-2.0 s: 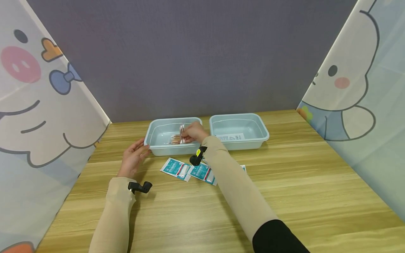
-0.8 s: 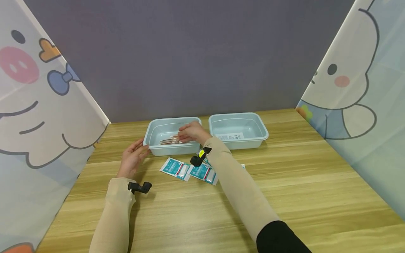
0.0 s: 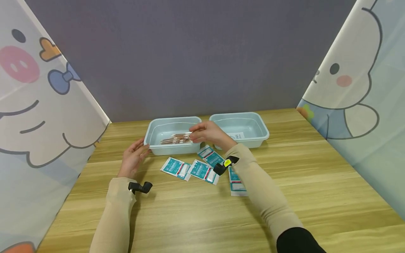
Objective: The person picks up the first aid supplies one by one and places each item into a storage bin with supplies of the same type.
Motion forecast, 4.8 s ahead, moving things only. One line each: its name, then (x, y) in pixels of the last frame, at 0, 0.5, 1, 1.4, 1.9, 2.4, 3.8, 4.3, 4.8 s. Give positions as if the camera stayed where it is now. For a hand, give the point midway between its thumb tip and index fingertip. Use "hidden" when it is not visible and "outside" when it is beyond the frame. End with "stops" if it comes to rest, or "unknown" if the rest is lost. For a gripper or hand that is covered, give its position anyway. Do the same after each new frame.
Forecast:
left hand: (142, 142) (142, 142) (142, 143) (139, 141) (158, 131) (194, 137) (200, 148) (187, 160) (169, 166)
right hand: (188, 134) (205, 149) (219, 163) (230, 164) (249, 160) (256, 163) (247, 143) (267, 129) (269, 130)

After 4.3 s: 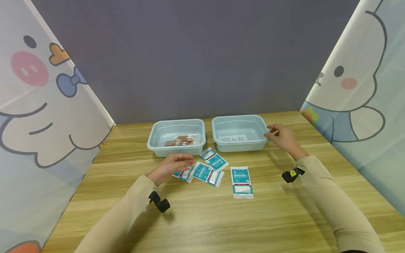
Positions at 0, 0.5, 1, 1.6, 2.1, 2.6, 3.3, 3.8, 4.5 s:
teal and white bandage packet: (183, 174) (183, 174) (181, 171) (181, 170) (180, 167) (182, 162) (194, 142) (210, 131) (227, 128)
left hand: (190, 162) (171, 167) (166, 170) (167, 172) (165, 170) (166, 165) (178, 145) (194, 134) (216, 128)

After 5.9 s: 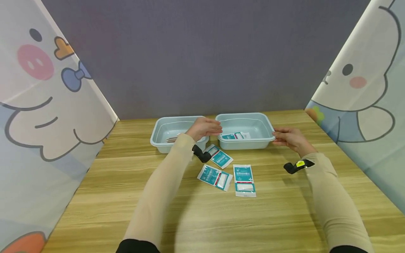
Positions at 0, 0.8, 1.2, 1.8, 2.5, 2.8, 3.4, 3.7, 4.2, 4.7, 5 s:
teal and white bandage packet: (215, 178) (215, 178) (215, 178) (215, 178) (216, 179) (216, 176) (221, 165) (224, 158) (227, 141) (232, 129) (232, 125)
left hand: (221, 125) (211, 147) (205, 160) (206, 168) (205, 171) (202, 171) (204, 161) (207, 153) (211, 137) (216, 125) (218, 122)

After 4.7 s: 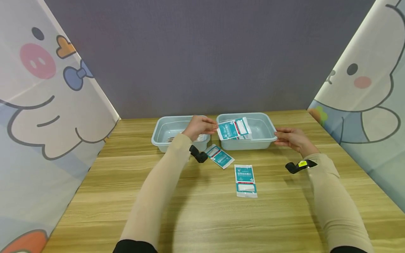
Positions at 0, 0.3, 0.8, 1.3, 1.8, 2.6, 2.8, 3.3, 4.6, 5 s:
teal and white bandage packet: (234, 129) (233, 125) (235, 128) (238, 133) (238, 136) stops
left hand: (218, 125) (219, 122) (224, 122) (230, 126) (226, 124) (230, 139) (230, 146) (224, 164) (225, 166) (224, 160)

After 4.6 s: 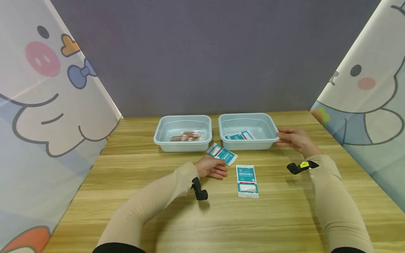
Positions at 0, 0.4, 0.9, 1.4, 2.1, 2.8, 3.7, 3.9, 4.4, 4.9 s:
teal and white bandage packet: (222, 155) (223, 152) (224, 156) (231, 160) (238, 141) (241, 119) (248, 137) stops
left hand: (227, 165) (225, 160) (223, 165) (227, 170) (233, 152) (240, 126) (245, 129) (244, 129) (245, 149) (235, 168)

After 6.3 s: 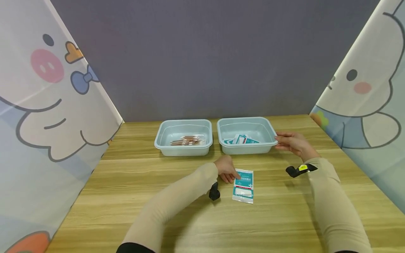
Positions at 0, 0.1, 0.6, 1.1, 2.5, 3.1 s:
teal and white bandage packet: (244, 186) (241, 186) (233, 182) (231, 182) (240, 147) (239, 128)
left hand: (239, 182) (238, 182) (233, 173) (232, 174) (234, 137) (229, 122)

